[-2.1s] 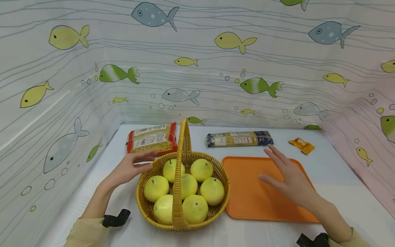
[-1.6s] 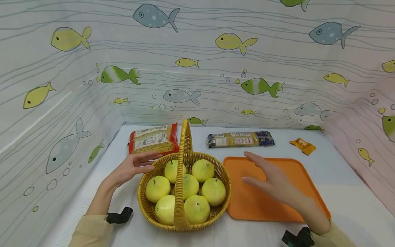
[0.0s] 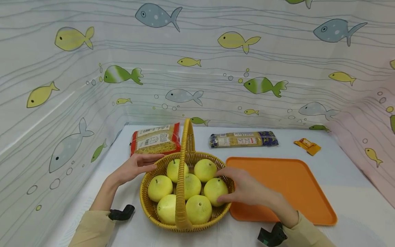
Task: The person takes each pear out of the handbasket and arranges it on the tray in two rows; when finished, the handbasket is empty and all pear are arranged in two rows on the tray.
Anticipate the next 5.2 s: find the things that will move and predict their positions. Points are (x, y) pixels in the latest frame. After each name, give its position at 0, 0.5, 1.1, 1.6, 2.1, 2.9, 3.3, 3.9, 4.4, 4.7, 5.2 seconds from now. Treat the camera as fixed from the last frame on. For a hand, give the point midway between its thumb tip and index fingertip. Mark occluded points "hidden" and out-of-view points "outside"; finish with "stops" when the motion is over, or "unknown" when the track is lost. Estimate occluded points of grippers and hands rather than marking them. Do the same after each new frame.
yellow-green pear: (216, 191) (216, 191) (216, 191) (216, 190) (216, 187) (218, 183) (221, 178) (227, 168) (234, 162) (237, 158) (238, 160)
right hand: (211, 189) (209, 192) (209, 191) (209, 190) (210, 187) (213, 181) (215, 178) (223, 168) (230, 160) (233, 157) (234, 159)

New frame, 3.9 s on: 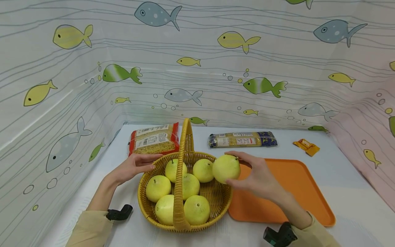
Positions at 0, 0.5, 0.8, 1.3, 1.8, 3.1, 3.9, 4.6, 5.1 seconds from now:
yellow-green pear: (226, 169) (232, 162) (236, 158) stops
right hand: (222, 168) (229, 161) (232, 157) (233, 159) (233, 160) (234, 160) (234, 158) (237, 148) (218, 145)

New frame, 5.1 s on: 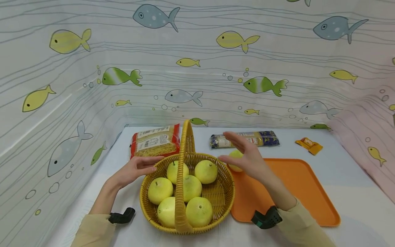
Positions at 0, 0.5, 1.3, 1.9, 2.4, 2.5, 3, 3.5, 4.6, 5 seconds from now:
right hand: (219, 146) (203, 162) (199, 170) (201, 173) (201, 174) (201, 174) (201, 173) (202, 172) (204, 170) (204, 170)

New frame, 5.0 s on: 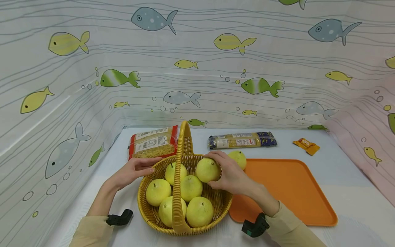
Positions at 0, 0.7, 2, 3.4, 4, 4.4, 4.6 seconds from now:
yellow-green pear: (208, 170) (208, 170) (220, 165) (246, 148) (260, 149) stops
right hand: (202, 171) (203, 171) (214, 165) (242, 148) (256, 148) stops

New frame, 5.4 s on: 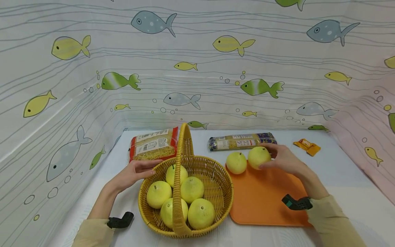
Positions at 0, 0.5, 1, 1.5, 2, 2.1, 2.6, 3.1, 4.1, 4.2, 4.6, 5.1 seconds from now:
right hand: (255, 156) (254, 160) (253, 161) (253, 162) (252, 162) (252, 162) (253, 162) (254, 160) (251, 148) (249, 148) (236, 155) (222, 168)

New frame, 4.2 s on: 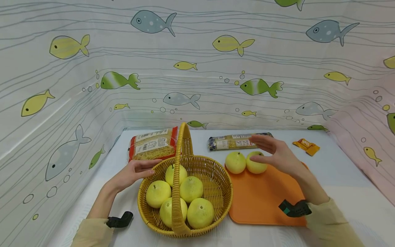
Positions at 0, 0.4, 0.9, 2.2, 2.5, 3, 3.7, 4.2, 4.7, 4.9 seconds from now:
right hand: (249, 148) (235, 155) (221, 167) (198, 205) (196, 209) (195, 212) stops

